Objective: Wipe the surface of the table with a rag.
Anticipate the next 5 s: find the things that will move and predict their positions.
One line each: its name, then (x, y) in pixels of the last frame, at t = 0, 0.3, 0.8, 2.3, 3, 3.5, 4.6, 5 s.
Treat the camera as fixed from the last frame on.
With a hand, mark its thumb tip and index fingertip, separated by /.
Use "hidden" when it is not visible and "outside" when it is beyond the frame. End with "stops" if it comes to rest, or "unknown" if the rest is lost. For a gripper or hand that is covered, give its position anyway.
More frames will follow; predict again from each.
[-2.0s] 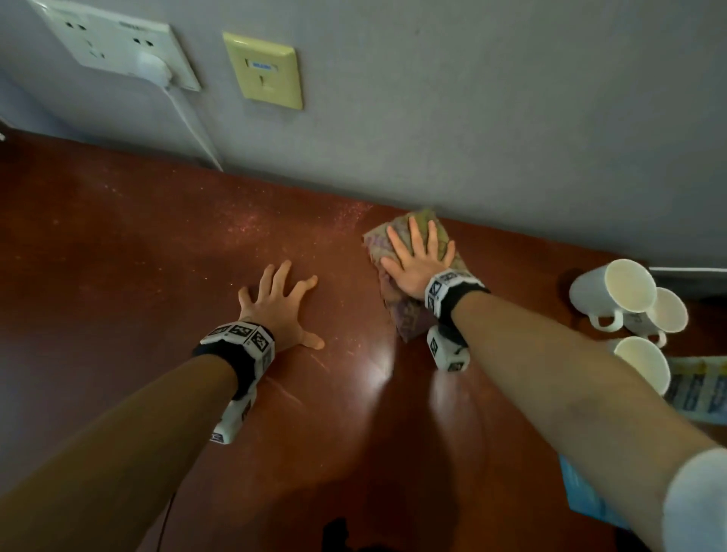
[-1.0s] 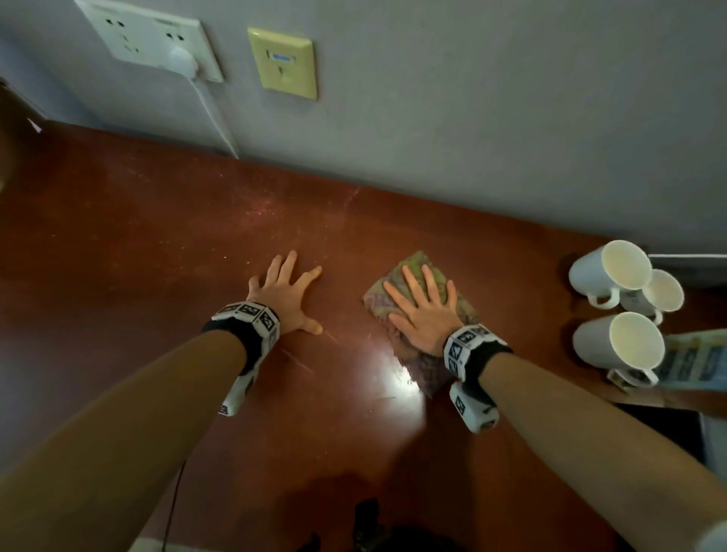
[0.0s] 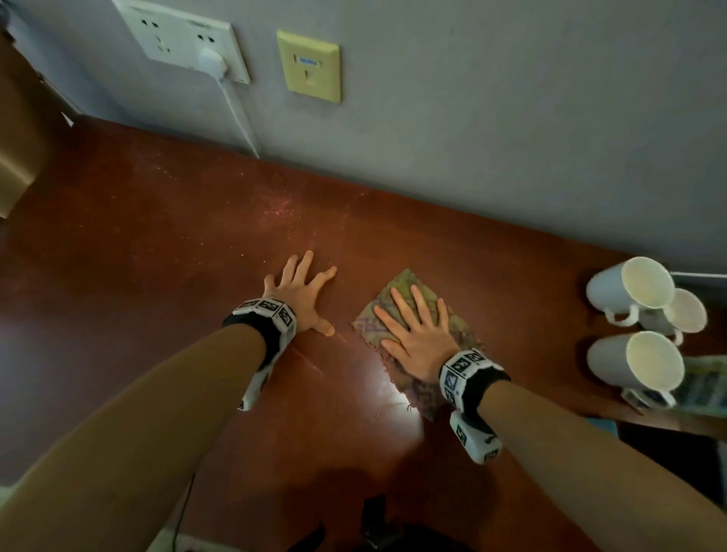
patterned purple-green rag: (415, 339) (421, 284) (389, 257) (397, 327) (369, 234) (397, 338) (474, 287) (466, 279)
left hand: (334, 334)/(333, 268) (335, 332)/(334, 267) (319, 338)/(308, 272) (317, 343)/(305, 273) (316, 343)/(305, 273) (316, 343)/(305, 274) (315, 345)/(309, 271) (315, 346)/(311, 270)
right hand: (381, 339)/(376, 306) (391, 273)/(395, 246) (356, 260)/(355, 231) (366, 332)/(358, 300) (337, 233)/(342, 205) (361, 333)/(363, 299) (475, 267)/(485, 248) (441, 269)/(449, 245)

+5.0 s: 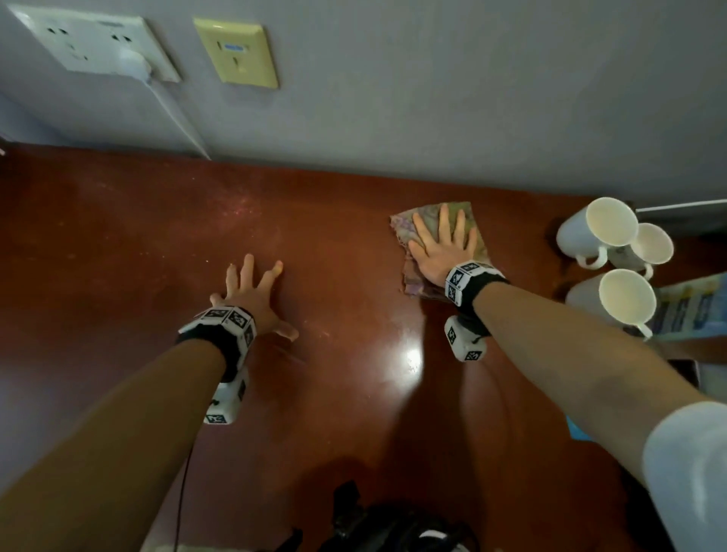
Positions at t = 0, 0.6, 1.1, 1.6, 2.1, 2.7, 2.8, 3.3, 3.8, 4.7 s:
patterned purple-green rag: (437, 248) (327, 369) (368, 276) (310, 206) (286, 323) (283, 197) (273, 201) (266, 301) (246, 197) (239, 223)
left hand: (296, 340)/(280, 264) (232, 355)/(229, 286) (217, 315)/(199, 248) (220, 311)/(201, 245) (198, 320)/(189, 250) (200, 318)/(190, 246) (200, 318)/(189, 248) (165, 313)/(152, 246) (168, 312)/(157, 243) (133, 316)/(116, 253)
right hand: (411, 242)/(416, 217) (303, 360)/(308, 327) (339, 255)/(350, 229) (276, 196)/(283, 171) (249, 323)/(252, 301) (251, 181)/(261, 159) (239, 189)/(246, 165) (234, 298)/(239, 275) (211, 184)/(219, 160) (202, 214)/(210, 190)

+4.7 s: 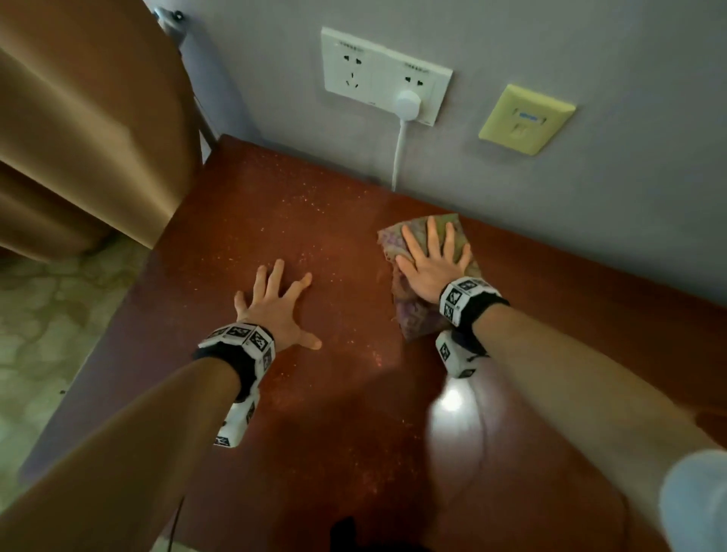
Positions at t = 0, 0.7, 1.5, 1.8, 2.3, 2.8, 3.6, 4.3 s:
patterned purple-green rag: (429, 271) (388, 334) (375, 242) (370, 324) (357, 223) (369, 323) (326, 227) (337, 222)
left hand: (321, 345)/(309, 274) (315, 348)/(301, 275) (307, 349)/(288, 273) (288, 351)/(269, 276) (286, 349)/(268, 274) (285, 352)/(269, 274) (243, 338)/(220, 263) (221, 326)/(204, 250)
right hand: (399, 254)/(404, 229) (354, 334)/(347, 299) (343, 239)/(344, 211) (339, 333)/(333, 300) (326, 210)/(331, 185) (335, 332)/(332, 297) (293, 223)/(297, 194) (302, 209)/(319, 183)

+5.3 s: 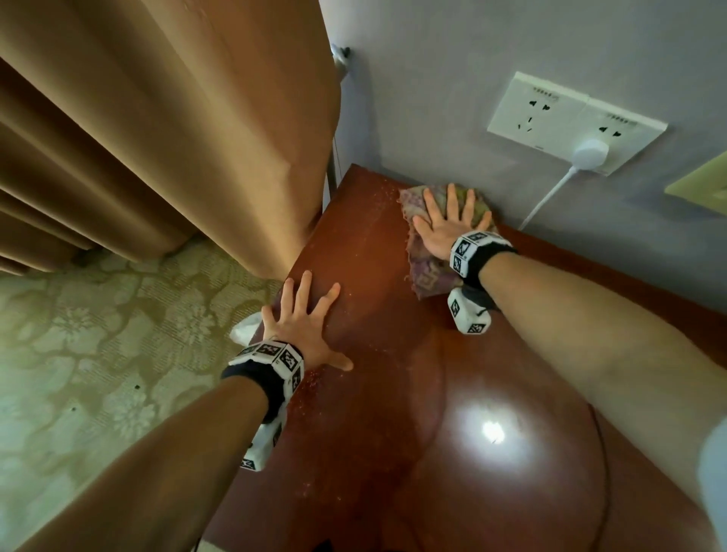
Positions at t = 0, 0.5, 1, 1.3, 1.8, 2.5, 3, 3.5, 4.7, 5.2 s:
patterned purple-green rag: (443, 237) (412, 329) (418, 230) (385, 228) (415, 287) (360, 236) (397, 281) (323, 336) (419, 371) (442, 364)
left hand: (353, 367)/(337, 283) (333, 368)/(313, 284) (333, 368)/(316, 284) (332, 366)/(316, 283) (321, 359)/(293, 280) (311, 374)/(274, 298) (305, 388)/(271, 310) (281, 421)/(233, 341) (322, 473)/(280, 370) (324, 472)/(280, 369)
right hand: (415, 216)/(425, 193) (377, 335)/(369, 302) (388, 210)/(400, 187) (351, 224)/(355, 196) (380, 276)/(380, 246) (319, 235)/(323, 208) (360, 270)/(365, 241) (281, 344)/(280, 311) (393, 366)/(390, 328) (406, 352)/(413, 315)

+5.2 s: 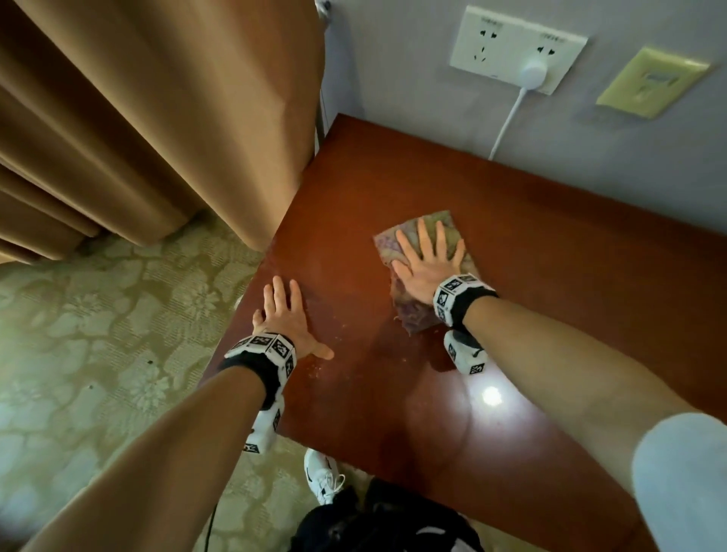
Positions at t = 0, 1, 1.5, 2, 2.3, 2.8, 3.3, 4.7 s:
patterned purple-green rag: (426, 269) (490, 275) (529, 351) (565, 282) (555, 294) (652, 386) (589, 403) (442, 430)
left hand: (332, 357)/(289, 280) (375, 358)/(371, 275) (410, 388)/(414, 305) (410, 386)/(412, 305) (411, 386)/(415, 304) (448, 395)/(460, 317) (441, 406)/(442, 327) (363, 411)/(368, 343)
right hand: (395, 259)/(399, 232) (460, 268)/(464, 242) (537, 340)/(546, 312) (539, 271)/(541, 247) (525, 286)/(522, 260) (621, 365)/(625, 338) (556, 382)/(563, 350) (412, 413)/(428, 378)

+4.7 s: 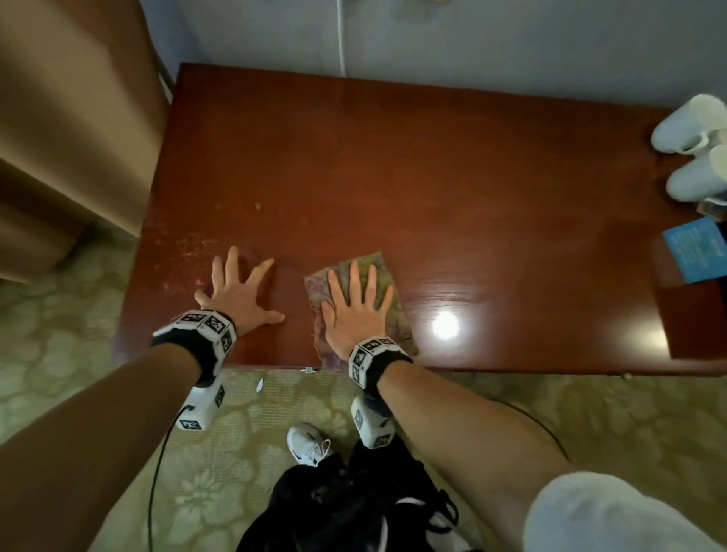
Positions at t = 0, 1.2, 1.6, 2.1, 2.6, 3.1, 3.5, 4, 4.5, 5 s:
patterned purple-green rag: (358, 310) (358, 296) (355, 206) (304, 280) (262, 198) (263, 257) (232, 186) (196, 236) (281, 226) (220, 214)
left hand: (283, 317)/(271, 260) (257, 336)/(233, 270) (258, 335)/(230, 269) (230, 329)/(192, 268) (233, 326)/(194, 266) (204, 339)/(166, 280) (205, 338)/(168, 277) (204, 340)/(150, 289) (207, 340)/(152, 290) (208, 339)/(151, 296)
right hand: (327, 303)/(334, 272) (329, 282)/(330, 253) (322, 195)/(334, 171) (267, 286)/(263, 260) (221, 191)/(224, 167) (230, 268)/(218, 242) (189, 185)/(188, 163) (160, 260)/(144, 236) (247, 233)/(237, 210) (181, 227)/(169, 203)

